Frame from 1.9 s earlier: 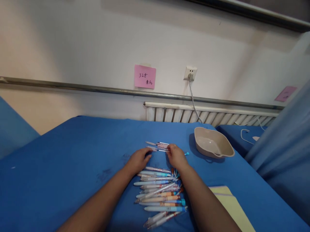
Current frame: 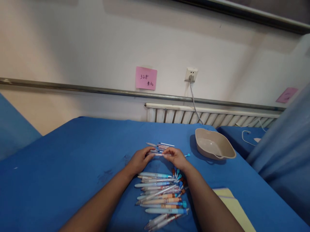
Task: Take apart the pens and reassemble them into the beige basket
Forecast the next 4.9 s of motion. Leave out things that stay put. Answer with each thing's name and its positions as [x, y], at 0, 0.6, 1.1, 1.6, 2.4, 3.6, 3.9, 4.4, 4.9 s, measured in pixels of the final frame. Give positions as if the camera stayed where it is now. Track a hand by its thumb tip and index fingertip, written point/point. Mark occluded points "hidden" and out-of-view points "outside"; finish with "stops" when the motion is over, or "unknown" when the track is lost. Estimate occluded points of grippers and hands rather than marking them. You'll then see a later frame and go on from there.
light blue pen: [155, 175] [155, 175] [155, 175] [155, 175] [155, 175] [160, 158] [158, 154] [158, 156] [158, 157]
left hand: [154, 155]/[156, 149] [149, 150]/[150, 151] [153, 155]/[155, 151] [147, 150]/[147, 148] [155, 163]/[155, 163] [155, 161]/[156, 156] [153, 158]/[156, 157] [155, 156]/[156, 156] [155, 157]/[156, 147]
right hand: [163, 157]/[163, 155] [167, 155]/[167, 154] [165, 156]/[164, 155] [170, 156]/[170, 156] [167, 156]/[165, 155] [162, 156]/[163, 157] [164, 154]/[164, 155] [162, 158]/[162, 158] [162, 158]/[163, 157]

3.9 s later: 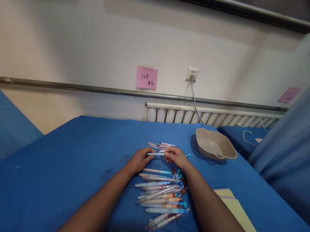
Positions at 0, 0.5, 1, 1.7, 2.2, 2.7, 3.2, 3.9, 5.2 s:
peach and turquoise pen: [157, 171] [157, 171] [157, 171] [157, 171] [157, 171] [157, 171] [156, 159] [158, 157] [159, 161]
left hand: [154, 158]/[156, 156] [156, 155]/[157, 155] [155, 156]/[157, 147] [150, 153]/[152, 152] [156, 161]/[158, 158] [156, 166]/[157, 163] [158, 162]/[158, 160] [156, 155]/[157, 155] [156, 164]/[157, 163]
right hand: [164, 153]/[164, 155] [162, 157]/[162, 158] [162, 158]/[163, 157] [168, 158]/[167, 157] [167, 158]/[165, 157] [165, 154]/[164, 153] [158, 159]/[160, 163] [160, 158]/[162, 158] [164, 163]/[163, 162]

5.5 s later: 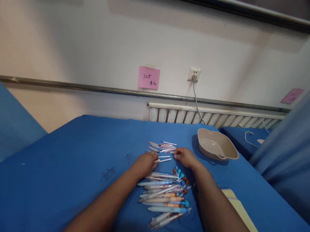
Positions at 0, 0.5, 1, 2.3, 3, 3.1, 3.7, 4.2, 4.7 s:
peach and turquoise pen: [160, 161] [160, 161] [162, 153] stops
white patterned pen: [162, 175] [162, 175] [162, 175] [156, 163] [158, 162] [157, 162] [156, 159] [155, 163] [153, 159]
left hand: [158, 163]/[157, 164] [152, 163]/[153, 160] [155, 154]/[155, 154] [153, 160]/[154, 163] [152, 160]/[153, 154] [153, 162]/[154, 153] [148, 155]/[150, 156] [150, 164]/[153, 159] [146, 160]/[148, 159]
right hand: [175, 158]/[174, 157] [166, 165]/[165, 159] [168, 155]/[168, 152] [160, 163]/[161, 164] [162, 163]/[163, 162] [162, 163]/[163, 162] [166, 160]/[167, 159] [162, 159]/[164, 159] [161, 161]/[160, 160]

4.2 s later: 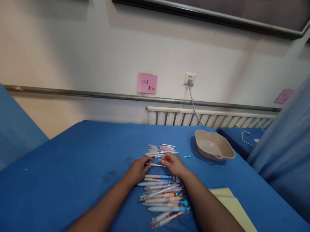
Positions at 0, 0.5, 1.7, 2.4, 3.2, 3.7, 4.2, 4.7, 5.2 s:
white patterned pen: [155, 165] [153, 161] [155, 157] hidden hidden hidden hidden hidden hidden
peach and blue pen: [157, 177] [157, 177] [159, 177] [156, 164] [157, 162] [158, 161] [152, 161] [158, 163] [159, 166]
left hand: [151, 166]/[153, 161] [146, 162]/[149, 162] [154, 174]/[155, 172] [154, 166]/[155, 164] [154, 163]/[154, 160] [151, 161]/[154, 159] [151, 163]/[152, 163] [157, 165]/[159, 166] [159, 168]/[162, 169]
right hand: [162, 161]/[163, 161] [160, 163]/[160, 162] [164, 162]/[163, 164] [159, 163]/[160, 166] [162, 162]/[161, 162] [163, 162]/[162, 161] [171, 156]/[171, 156] [166, 163]/[164, 162] [163, 165]/[161, 164]

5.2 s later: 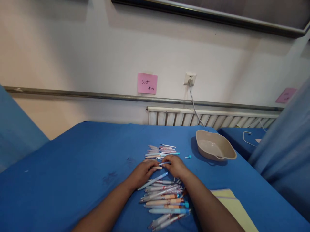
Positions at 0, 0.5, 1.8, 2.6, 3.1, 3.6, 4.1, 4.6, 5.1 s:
light blue pen: [153, 181] [150, 181] [156, 173] [157, 164] [156, 164] [156, 162] [154, 165] [154, 163] [155, 168]
left hand: [159, 169]/[162, 169] [159, 169]/[162, 168] [154, 174]/[155, 173] [154, 166]/[156, 164] [155, 166]/[157, 158] [150, 159]/[152, 156] [152, 164]/[153, 160] [142, 156]/[143, 156] [153, 171]/[155, 168]
right hand: [164, 166]/[162, 164] [165, 164]/[163, 163] [164, 158]/[163, 161] [162, 162]/[164, 167] [163, 163]/[163, 164] [165, 160]/[165, 161] [172, 151]/[173, 154] [163, 159]/[164, 161] [164, 166]/[162, 164]

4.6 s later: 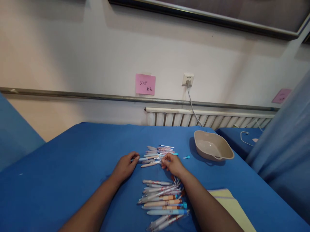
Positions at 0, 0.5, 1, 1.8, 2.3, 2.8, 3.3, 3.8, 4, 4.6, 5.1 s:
white patterned pen: [157, 182] [157, 182] [157, 182] [162, 181] [159, 179] [159, 175] [157, 167] [153, 162] [154, 162] [153, 164] [155, 166]
left hand: [140, 157]/[141, 157] [152, 172]/[153, 169] [151, 180]/[151, 179] [154, 182]/[156, 180] [150, 167]/[151, 170] [150, 175]/[152, 177] [150, 166]/[151, 168] [145, 155]/[148, 156] [148, 159]/[150, 158] [152, 166]/[153, 161] [153, 169]/[155, 166]
right hand: [161, 160]/[163, 162] [162, 167]/[160, 165] [162, 164]/[163, 166] [159, 168]/[161, 168] [159, 168]/[159, 169] [159, 166]/[161, 166] [161, 162]/[161, 165] [161, 160]/[163, 166] [161, 160]/[163, 166] [160, 161]/[162, 165] [158, 162]/[161, 167]

